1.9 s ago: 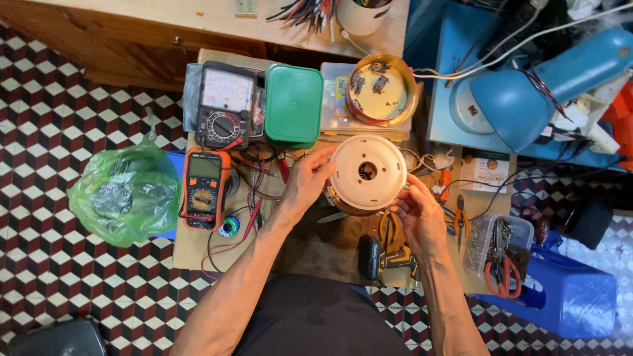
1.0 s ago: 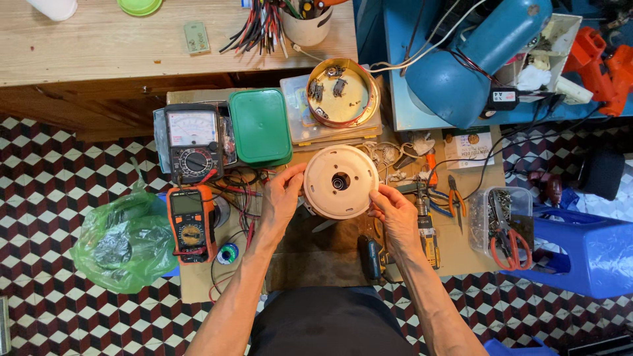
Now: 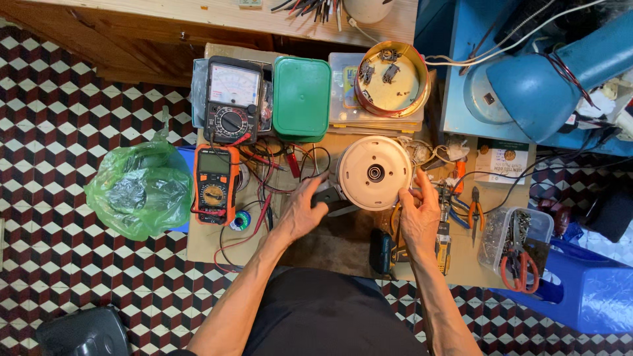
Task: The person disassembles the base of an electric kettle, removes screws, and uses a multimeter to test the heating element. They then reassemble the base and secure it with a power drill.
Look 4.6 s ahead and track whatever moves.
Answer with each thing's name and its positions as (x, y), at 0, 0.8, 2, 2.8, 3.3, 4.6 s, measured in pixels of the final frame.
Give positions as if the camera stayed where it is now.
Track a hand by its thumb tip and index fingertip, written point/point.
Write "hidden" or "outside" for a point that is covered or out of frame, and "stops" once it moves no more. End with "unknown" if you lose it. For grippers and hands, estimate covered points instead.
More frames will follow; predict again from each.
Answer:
electric kettle body: (360, 182) (365, 219) (363, 243) (360, 252) stops
round beige kettle base cover: (375, 173) (395, 201) (360, 199) (355, 211) (355, 213) (356, 218)
left hand: (323, 202)/(324, 174) (377, 238)/(369, 199) (338, 205)/(323, 194) (342, 208)/(330, 189) (335, 205)/(331, 188) (331, 213)/(330, 194)
right hand: (403, 189)/(417, 169) (406, 199)/(402, 189) (363, 192)/(361, 193) (387, 211)/(372, 203) (378, 216)/(372, 210) (383, 226)/(383, 214)

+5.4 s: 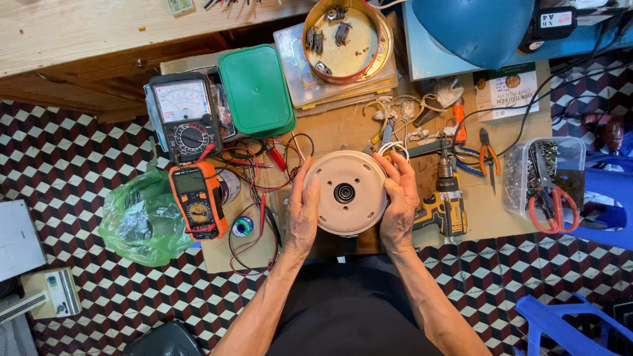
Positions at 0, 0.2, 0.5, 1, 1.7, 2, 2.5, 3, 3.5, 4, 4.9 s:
electric kettle body: (344, 201) (343, 195) (339, 190) (321, 207) (319, 211) (319, 211) (323, 211) (324, 213) (327, 206) (335, 207) (324, 198)
round beige kettle base cover: (344, 193) (343, 186) (336, 180) (319, 199) (318, 203) (319, 204) (323, 203) (324, 205) (327, 198) (334, 198) (323, 201)
left hand: (314, 182)/(311, 159) (314, 176)/(311, 154) (306, 170)/(304, 153) (291, 185)/(289, 165) (283, 184)/(284, 174) (283, 185)/(286, 174) (293, 183)/(291, 170) (293, 185)/(291, 171) (300, 177)/(297, 165) (305, 177)/(306, 163) (283, 177)/(287, 163)
right hand: (390, 182)/(392, 153) (390, 172)/(389, 147) (375, 188)/(381, 166) (348, 213)/(365, 184) (351, 225)/(369, 198) (350, 227)/(366, 201) (359, 221)/(369, 197) (362, 208)/(370, 189) (366, 197)/(368, 182) (370, 178)/(365, 171) (362, 177)/(357, 164)

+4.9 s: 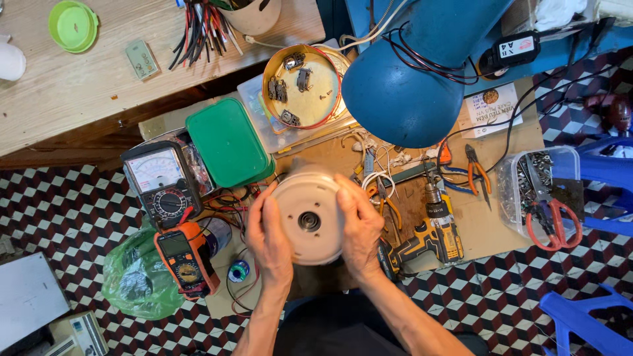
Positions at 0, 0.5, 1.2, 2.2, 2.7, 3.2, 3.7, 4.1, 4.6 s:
electric kettle body: (310, 218) (328, 205) (335, 193) (317, 190) (311, 197) (316, 202) stops
round beige kettle base cover: (309, 221) (328, 202) (336, 188) (316, 184) (310, 191) (315, 195) stops
left hand: (268, 204)/(272, 188) (291, 181)/(295, 169) (302, 171)/(305, 158) (283, 181)/(279, 168) (322, 227)/(266, 171) (320, 242)/(274, 173) (321, 240)/(278, 170) (318, 241)/(277, 171) (330, 217)/(276, 169)
right hand: (343, 193)/(338, 180) (361, 176)/(355, 167) (365, 158)/(358, 155) (329, 148)/(325, 147) (322, 155)/(318, 154) (329, 160)/(324, 156) stops

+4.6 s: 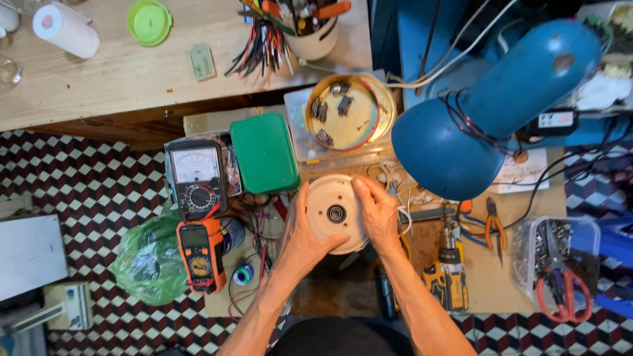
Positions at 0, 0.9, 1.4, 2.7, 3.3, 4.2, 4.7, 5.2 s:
electric kettle body: (336, 218) (342, 224) (344, 225) (346, 221) (346, 220) (352, 227) stops
round beige kettle base cover: (336, 213) (341, 218) (342, 220) (343, 214) (343, 215) (352, 224) stops
round gold tin of small parts: (342, 113) (342, 113) (347, 118) (358, 130) (357, 130) (342, 136) (341, 141) (356, 148)
yellow and black cordless drill: (445, 279) (445, 279) (445, 279) (445, 279) (445, 279) (445, 279) (445, 279) (455, 300)
left hand: (346, 237)/(303, 181) (366, 244)/(319, 187) (369, 246)/(321, 188) (379, 238)/(331, 180) (376, 236)/(326, 179) (322, 137)/(320, 127) (317, 143)/(321, 132) (318, 133)/(319, 135)
right hand: (357, 183)/(353, 178) (369, 120)/(375, 115) (391, 109)/(383, 84) (388, 139)/(387, 139) (387, 143)/(389, 142) (367, 133)/(366, 131) (368, 143)/(370, 129) (467, 266)/(464, 255)

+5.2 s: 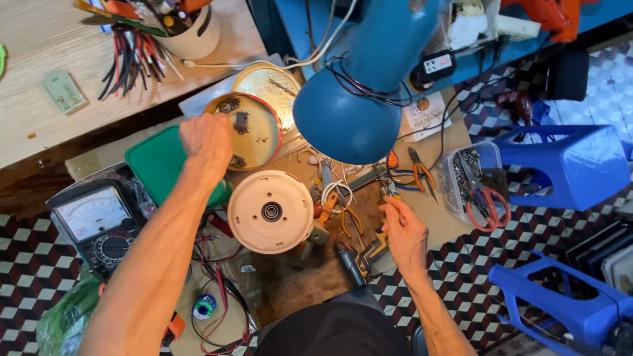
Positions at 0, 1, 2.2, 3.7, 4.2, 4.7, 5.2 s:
electric kettle body: (275, 216) (275, 216) (275, 216) (254, 178) (254, 182) stops
round beige kettle base cover: (271, 212) (271, 212) (271, 212) (246, 168) (245, 172) stops
yellow and black cordless drill: (384, 240) (492, 294) (362, 323) (259, 316) (235, 316) outside outside
left hand: (218, 127)/(219, 129) (325, 211)/(336, 200) (230, 183)/(247, 176) (279, 170)/(216, 145) (282, 170)/(219, 147) (286, 172)/(222, 148) (286, 173)/(223, 151)
right hand: (390, 208)/(385, 200) (457, 283)/(466, 262) (388, 228)/(373, 200) (341, 208)/(349, 188) (331, 207)/(340, 180) (293, 207)/(293, 171) (287, 212)/(278, 168)

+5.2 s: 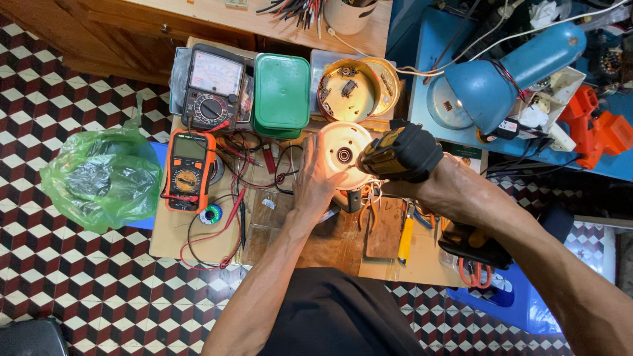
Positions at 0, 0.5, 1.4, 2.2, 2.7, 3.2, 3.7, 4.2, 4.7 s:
electric kettle body: (341, 166) (343, 168) (348, 172) (345, 181) stops
round beige kettle base cover: (344, 155) (346, 157) (351, 162) (346, 176) stops
yellow and black cordless drill: (410, 161) (405, 165) (410, 179) (404, 213) (404, 221) (396, 228) (380, 236) (380, 237) (412, 229)
left hand: (348, 176)/(317, 132) (348, 179)/(317, 133) (351, 185)/(322, 139) (333, 121)/(342, 115) (334, 120)/(330, 110) (332, 121)/(331, 106) (327, 120)/(324, 115) (324, 118)/(319, 116) (322, 116)/(321, 116)
right hand: (377, 191)/(379, 161) (379, 192)/(388, 176) (387, 207)/(382, 177) (379, 222)/(386, 210) (378, 228)/(381, 223) (374, 234)/(378, 228) (358, 257)/(358, 235) (363, 260)/(360, 237) (389, 230)/(383, 229)

